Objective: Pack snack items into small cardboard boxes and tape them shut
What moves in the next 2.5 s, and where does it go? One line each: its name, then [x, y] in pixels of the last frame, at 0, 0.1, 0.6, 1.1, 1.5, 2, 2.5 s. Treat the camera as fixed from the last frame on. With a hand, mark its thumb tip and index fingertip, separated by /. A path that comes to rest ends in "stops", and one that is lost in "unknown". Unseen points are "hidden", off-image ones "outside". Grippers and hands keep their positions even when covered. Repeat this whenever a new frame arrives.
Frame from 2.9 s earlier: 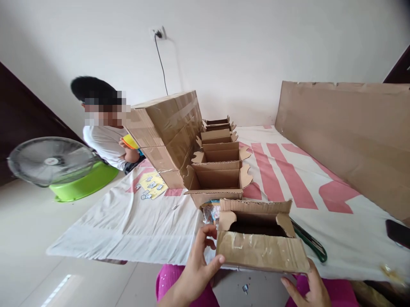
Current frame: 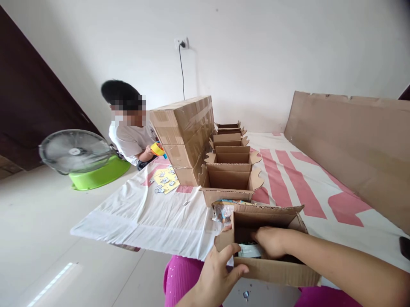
small brown cardboard box with taped flap: [268, 243] [266, 243] [230, 234] [241, 239] stops
green and white drink carton: [250, 250] [252, 248] [302, 270] [321, 235] [292, 148] [321, 206] [304, 292]
left hand: [248, 267]/[240, 251] [246, 265]/[238, 256] [209, 251]/[204, 250] [237, 236]/[235, 207] [292, 150]/[278, 141] [291, 215]/[293, 189] outside
right hand: [265, 261]/[254, 245] [267, 259]/[254, 240] [322, 275]/[297, 239] [326, 252]/[322, 225] [298, 158]/[301, 145] [328, 223]/[313, 190] outside/[295, 273]

